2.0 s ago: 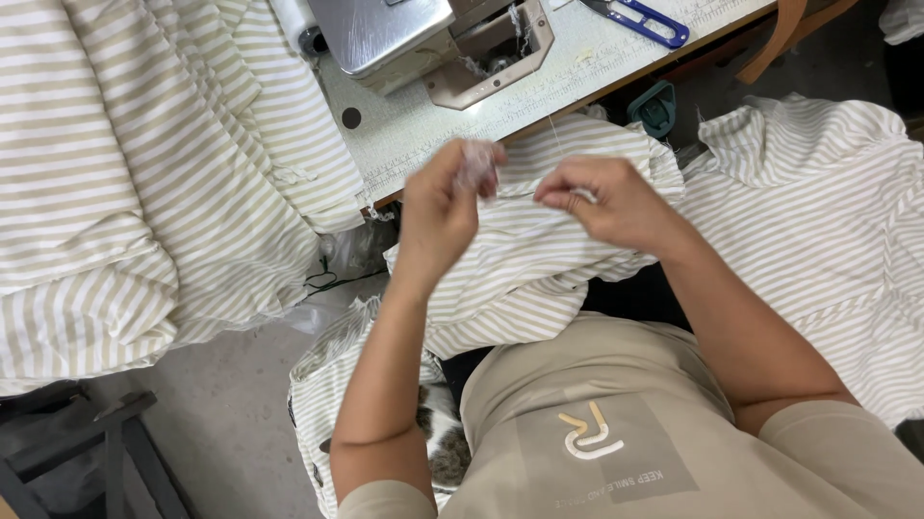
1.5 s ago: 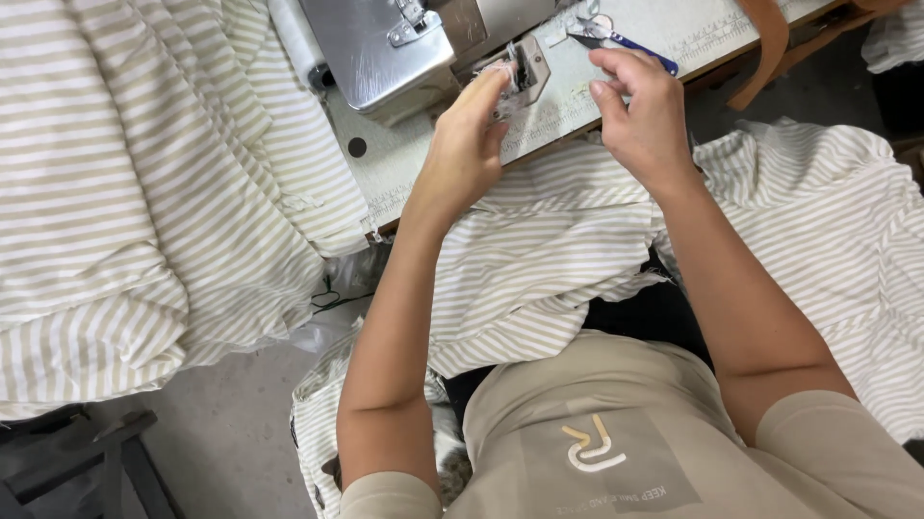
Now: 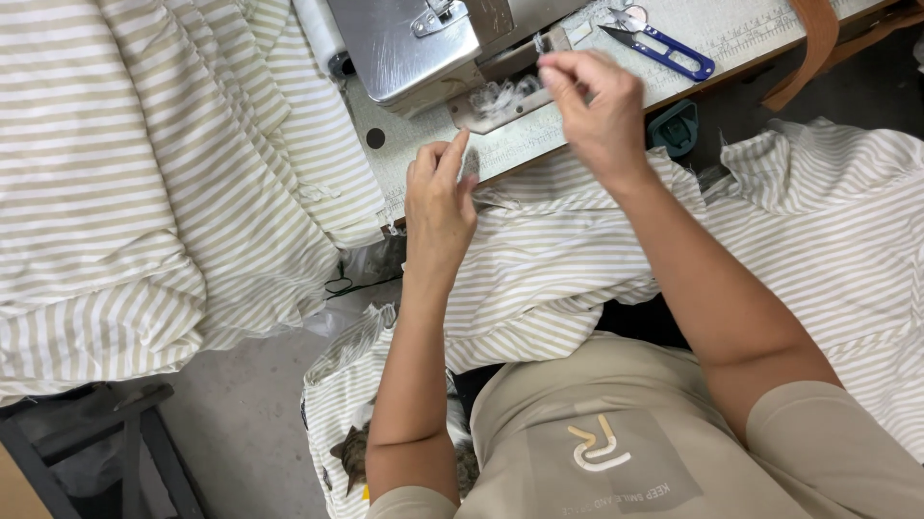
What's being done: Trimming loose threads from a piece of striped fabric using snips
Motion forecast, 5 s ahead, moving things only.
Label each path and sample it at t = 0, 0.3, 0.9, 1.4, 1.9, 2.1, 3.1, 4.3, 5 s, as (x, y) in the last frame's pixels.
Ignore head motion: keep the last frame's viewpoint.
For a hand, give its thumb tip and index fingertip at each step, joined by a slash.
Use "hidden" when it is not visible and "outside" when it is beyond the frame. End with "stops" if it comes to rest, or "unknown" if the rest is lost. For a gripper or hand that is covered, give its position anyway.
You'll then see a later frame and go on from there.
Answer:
beige and white striped garment: (549, 259) (549, 259) (549, 259) (549, 259) (579, 249) (587, 260) (512, 305) (483, 278) (515, 283)
wad of white thread scraps: (500, 101) (500, 101) (500, 101) (535, 80) hidden hidden hidden hidden hidden
left hand: (472, 178)/(465, 133) (497, 173)/(494, 178) (505, 116)/(517, 64) (560, 128)/(565, 94) (568, 127)/(549, 86) (582, 248)/(592, 232) (601, 323)/(567, 271) (577, 310)/(580, 304) (494, 234)/(505, 230)
right hand: (539, 78)/(537, 72) (608, 85)/(605, 67) (553, 174)/(551, 173) (694, 86)/(678, 86) (687, 211)/(687, 211) (653, 253)/(654, 253) (603, 254)/(596, 253) (572, 204)/(548, 197) (586, 207)/(577, 161)

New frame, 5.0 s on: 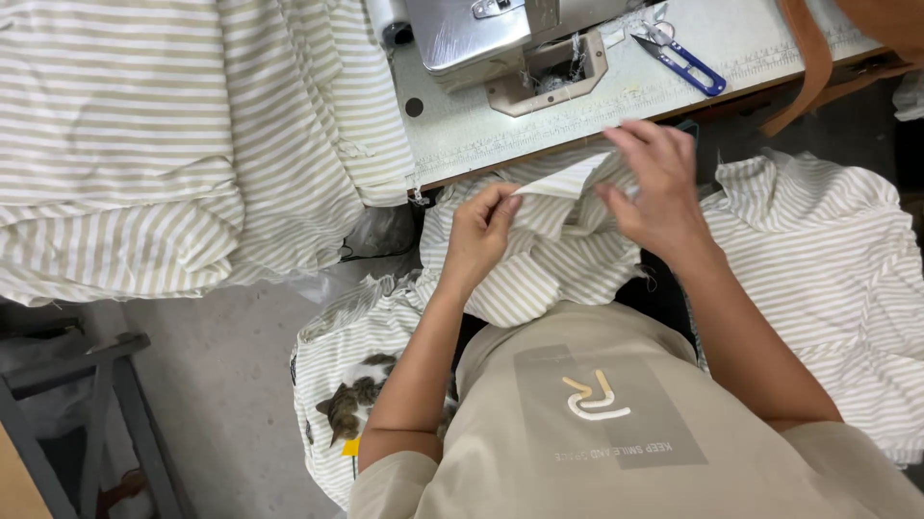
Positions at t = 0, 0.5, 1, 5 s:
beige and white striped garment: (537, 238) (551, 231) (429, 225) (364, 288)
left hand: (519, 197)/(529, 195) (472, 262)/(460, 227) (46, 75)/(61, 78) (215, 444)/(341, 346)
right hand: (603, 184)/(603, 140) (639, 124)/(590, 101) (777, 89)/(756, 25) outside

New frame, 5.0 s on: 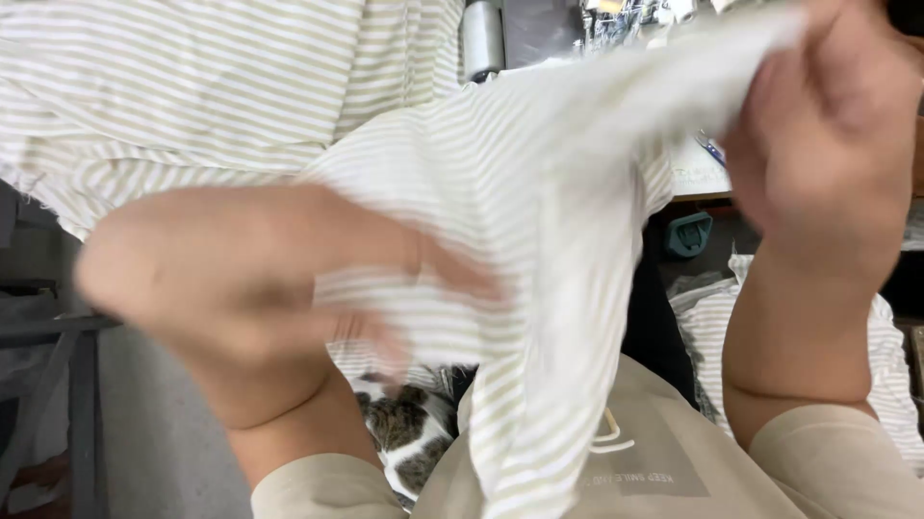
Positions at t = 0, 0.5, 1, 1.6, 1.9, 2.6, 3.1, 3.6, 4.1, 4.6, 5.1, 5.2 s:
beige and white striped garment: (520, 245) (558, 340) (499, 214) (518, 191) (522, 207) (525, 217) (509, 213) (529, 204) (527, 211) (517, 217) (523, 247) (514, 248)
left hand: (391, 336)/(488, 288) (632, 311)/(637, 303) (183, 63)/(161, 29) (513, 45)/(528, 36) (539, 37)/outside (488, 239)/(499, 235) (542, 189)/(548, 164) (446, 70)/(452, 67) (580, 71)/(565, 65) (527, 108)/(529, 93) (537, 124)/(535, 116) (538, 124)/(534, 115)

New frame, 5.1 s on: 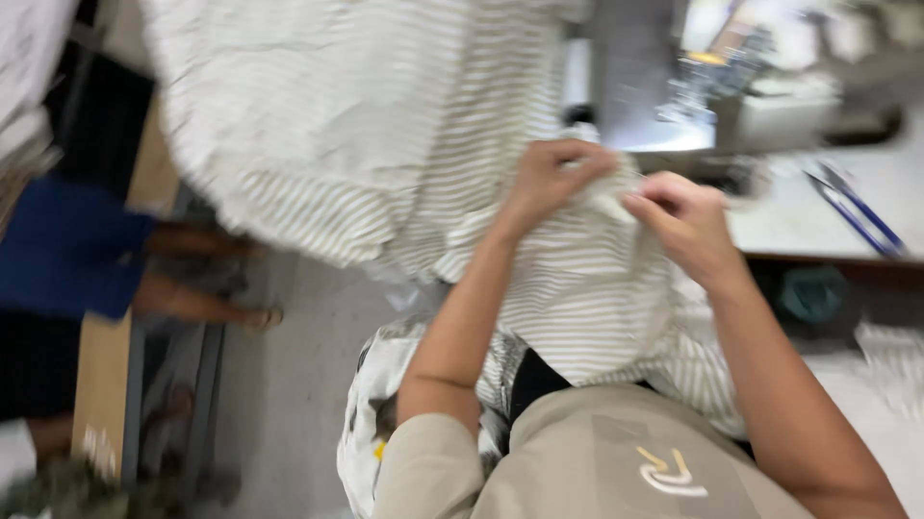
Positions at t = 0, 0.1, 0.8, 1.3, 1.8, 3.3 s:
beige and white striped garment: (585, 281) (576, 281) (579, 283) (579, 278) (589, 280) (609, 251)
left hand: (611, 162)/(610, 154) (612, 162)/(609, 152) (595, 164)/(591, 156) (600, 165)/(592, 166) (606, 162)/(598, 165) (665, 96)/(661, 78)
right hand: (622, 196)/(629, 198) (620, 200)/(629, 202) (615, 205)/(624, 203) (618, 207)/(624, 214) (620, 180)/(622, 188) (696, 108)/(695, 114)

